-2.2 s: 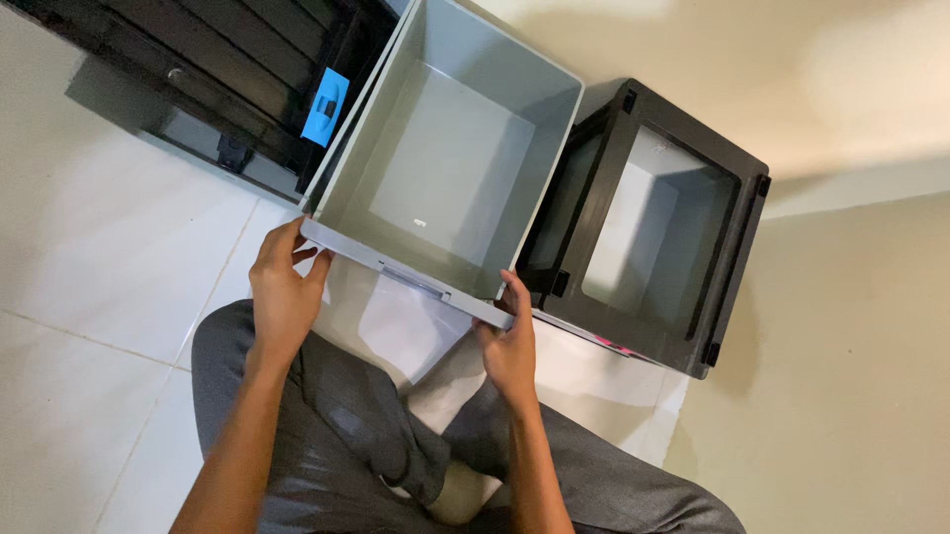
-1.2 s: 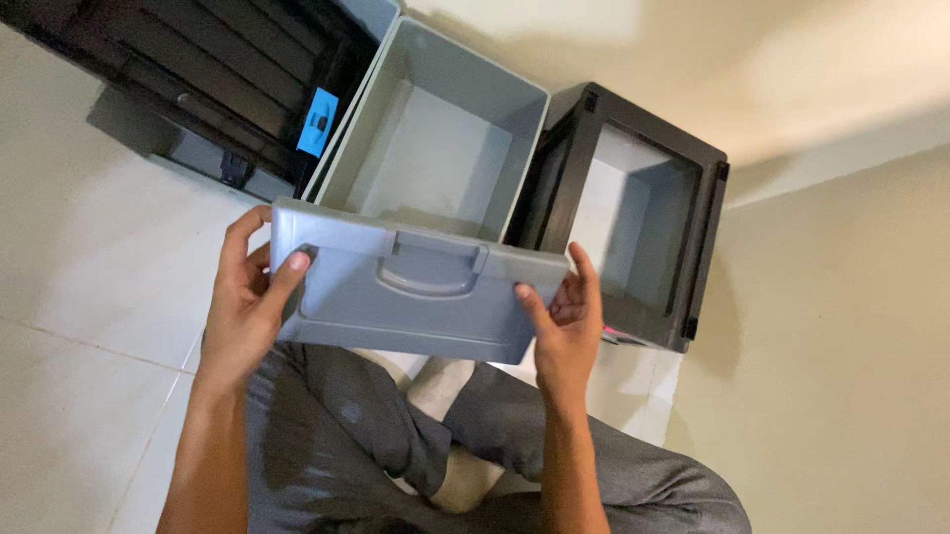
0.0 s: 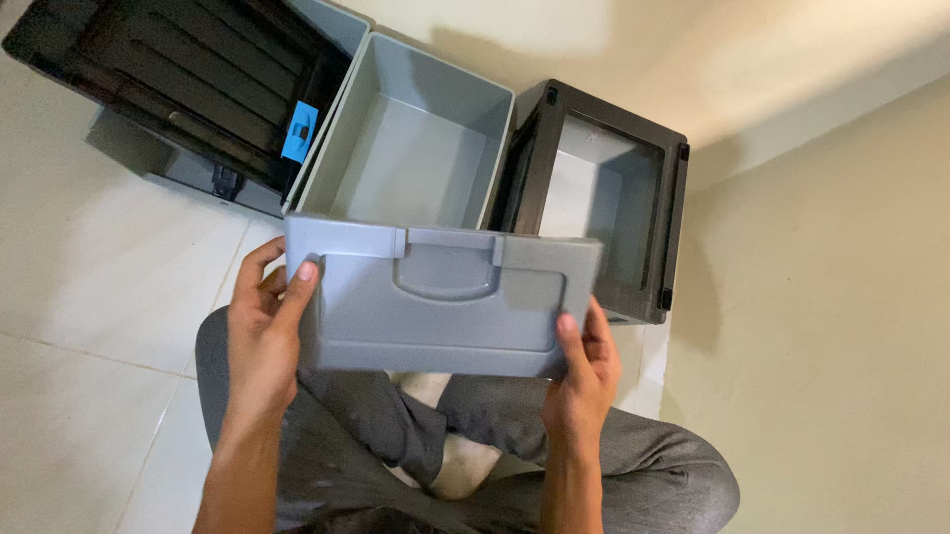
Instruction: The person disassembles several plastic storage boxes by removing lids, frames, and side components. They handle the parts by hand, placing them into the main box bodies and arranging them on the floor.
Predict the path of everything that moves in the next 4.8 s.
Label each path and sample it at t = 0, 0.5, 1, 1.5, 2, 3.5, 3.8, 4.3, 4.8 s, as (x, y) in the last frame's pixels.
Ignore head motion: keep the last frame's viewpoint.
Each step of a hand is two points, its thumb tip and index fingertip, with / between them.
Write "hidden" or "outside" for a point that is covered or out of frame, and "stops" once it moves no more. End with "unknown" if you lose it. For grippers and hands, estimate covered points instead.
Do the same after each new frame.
gray drawer front panel with handle: (441, 300) (405, 282) (394, 268) (382, 233) (254, 105) (270, 88) stops
left hand: (309, 271)/(294, 243) (332, 299)/(385, 292) (345, 333)/(351, 296) (339, 356)/(310, 308) (227, 201)/(187, 156) (300, 224)/(283, 185) (303, 217)/(290, 199) (298, 227)/(281, 197) (304, 228)/(290, 180)
right hand: (567, 321)/(575, 287) (427, 397)/(432, 390) (439, 356)/(460, 309) (417, 303)/(432, 268) (354, 237)/(367, 203) (432, 286)/(460, 250) (427, 282)/(455, 247) (429, 278)/(459, 242) (431, 275)/(459, 242)

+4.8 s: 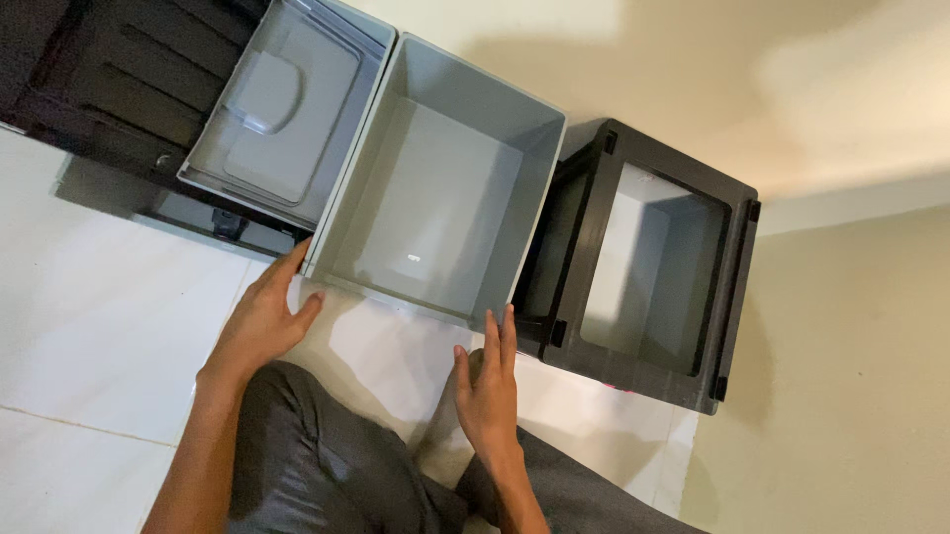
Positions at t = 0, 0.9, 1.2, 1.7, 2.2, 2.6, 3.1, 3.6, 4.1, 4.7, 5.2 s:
left hand: (321, 292)/(307, 236) (338, 234)/(318, 205) (415, 307)/(386, 261) (560, 368)/(536, 316) (547, 362)/(521, 321) (533, 375)/(510, 329) (534, 389)/(506, 332) (544, 394)/(520, 327) (544, 393)/(521, 326) (548, 357)/(528, 310) (562, 312)/(546, 272)
right hand: (461, 350)/(494, 311) (461, 336)/(494, 296) (504, 390)/(515, 359) (588, 398)/(618, 351) (582, 380)/(596, 341) (576, 399)/(587, 358) (573, 407)/(592, 366) (565, 399)/(588, 357) (568, 397)/(591, 352) (571, 396)/(592, 351) (687, 364)/(707, 331)

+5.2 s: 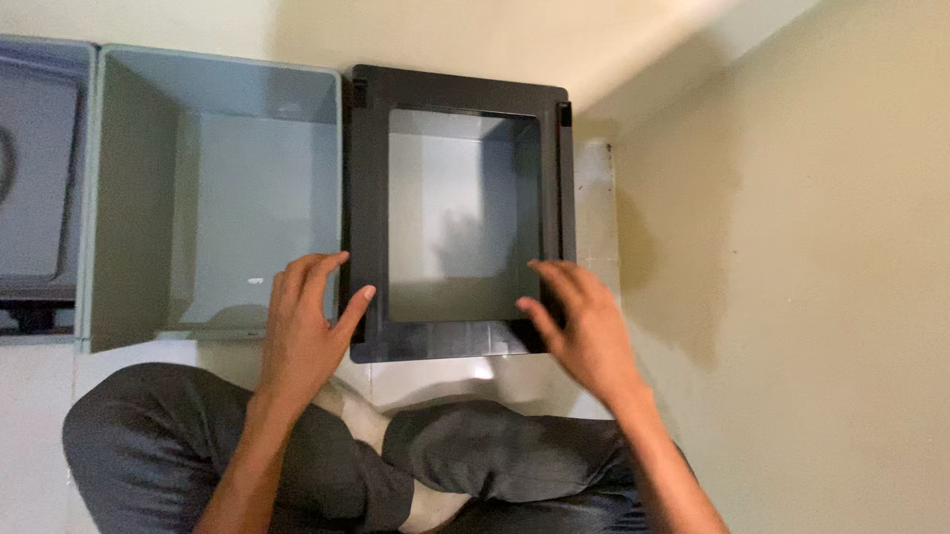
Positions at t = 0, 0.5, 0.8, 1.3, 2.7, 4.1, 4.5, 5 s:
black rectangular open frame: (462, 214) (458, 224) (457, 221) (458, 221) (460, 220) (460, 216) (449, 236) (427, 271)
left hand: (370, 294)/(343, 255) (392, 278)/(335, 237) (391, 276)/(336, 236) (390, 275)/(339, 237) (387, 272)/(338, 234) (384, 276)/(337, 228) (335, 292)/(313, 254) (275, 338)/(271, 298)
right hand: (523, 306)/(539, 262) (560, 270)/(575, 240) (556, 272)/(568, 244) (558, 271)/(568, 242) (554, 269)/(567, 233) (556, 275)/(574, 237) (563, 300)/(573, 268) (565, 328)/(568, 294)

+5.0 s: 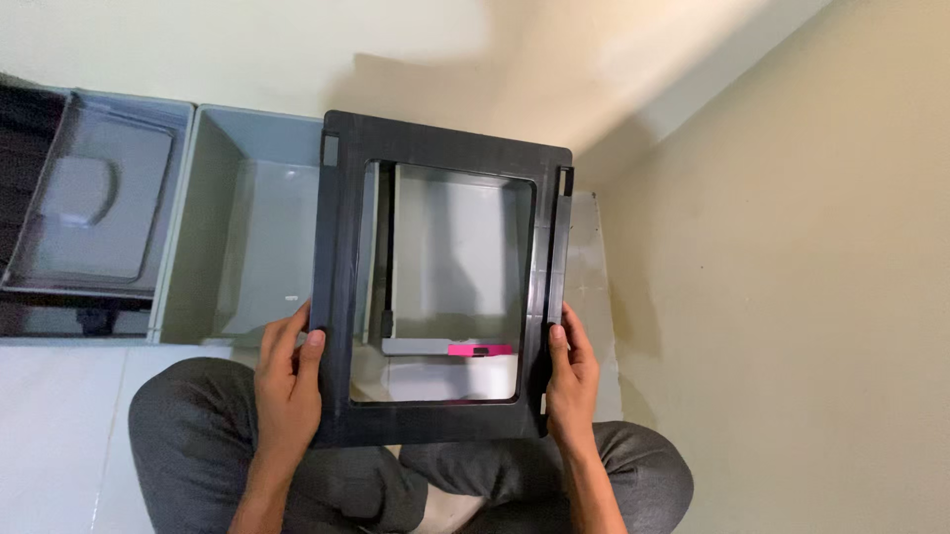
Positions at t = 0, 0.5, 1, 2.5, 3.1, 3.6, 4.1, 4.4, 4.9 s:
black rectangular open frame: (441, 280) (438, 275) (420, 259) (416, 181) (406, 260) (339, 269) (248, 221) (63, 196) outside
left hand: (316, 335)/(311, 304) (301, 339)/(299, 306) (276, 318)/(268, 281) (205, 198)/(217, 185) (241, 289)/(237, 235) (185, 325)/(205, 290) (86, 350)/(113, 329) outside outside
right hand: (557, 328)/(557, 303) (553, 331)/(556, 305) (543, 306)/(551, 269) (579, 183)/(565, 154) (538, 259)/(535, 228) (504, 325)/(485, 337) (403, 277)/(416, 248) (209, 341)/(230, 263) (126, 349)/(111, 257)

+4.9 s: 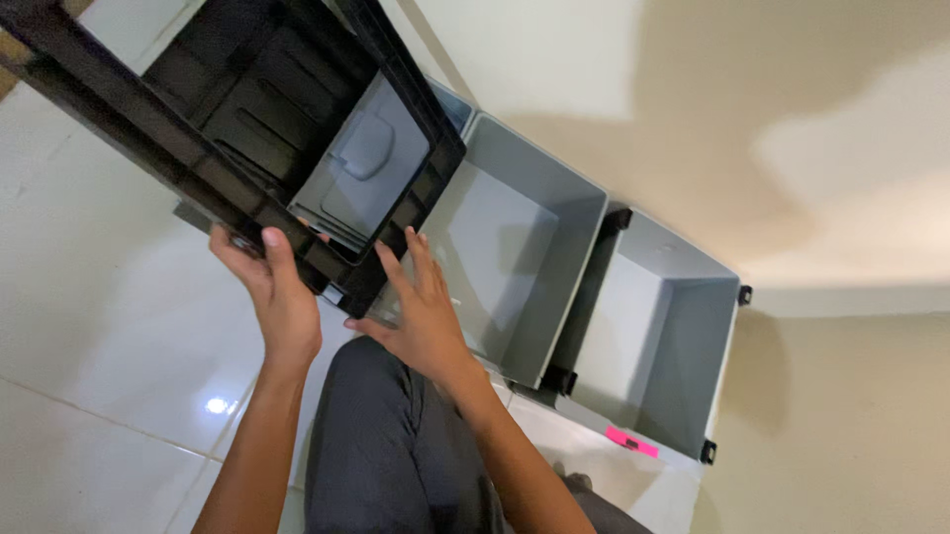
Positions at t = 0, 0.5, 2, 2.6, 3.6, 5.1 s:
black rectangular open frame: (245, 104) (233, 96) (265, 123) stops
black plastic corner post: (555, 381) (555, 381) (555, 381) (555, 381) (555, 381) (531, 388)
left hand: (267, 230)/(230, 205) (275, 218)/(239, 204) (360, 278)/(323, 238) (521, 389)/(517, 358) (536, 408)/(539, 375) (531, 405)/(536, 373)
right hand: (349, 330)/(378, 245) (333, 293)/(373, 218) (417, 320)/(435, 274) (557, 427)/(575, 390) (543, 432)/(555, 406) (540, 429)/(551, 404)

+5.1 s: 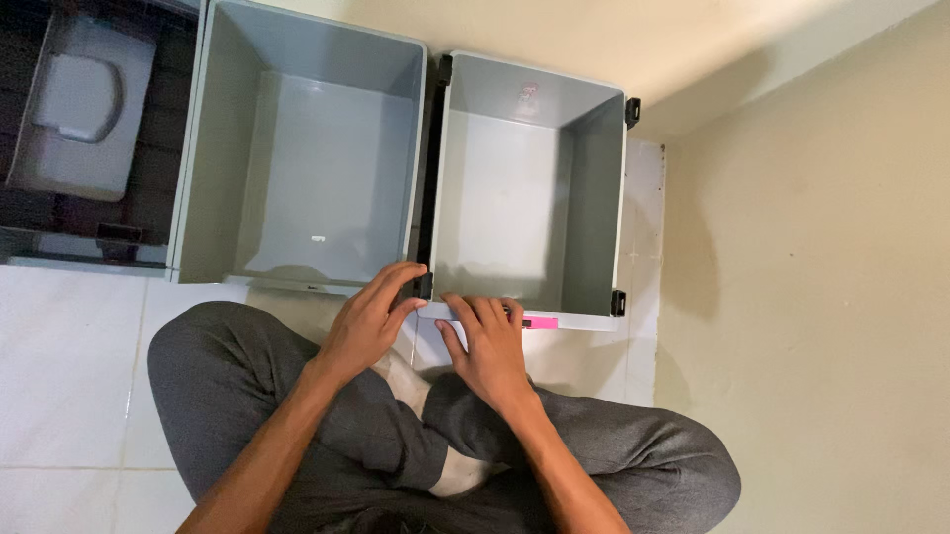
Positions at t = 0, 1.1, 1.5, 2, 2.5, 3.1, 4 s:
black plastic corner post: (423, 286) (347, 289) (370, 337) (427, 357) (437, 355) (439, 354) (436, 331)
left hand: (422, 303)/(422, 269) (324, 291)/(314, 248) (306, 307)/(335, 267) (392, 313)/(405, 278) (416, 335)/(422, 296) (416, 334)/(425, 297) (420, 356)/(420, 311)
right hand: (441, 324)/(445, 296) (424, 346)/(437, 302) (411, 385)/(421, 332) (463, 408)/(430, 375) (463, 409)/(434, 373) (462, 410)/(435, 370) (446, 408)/(460, 357)

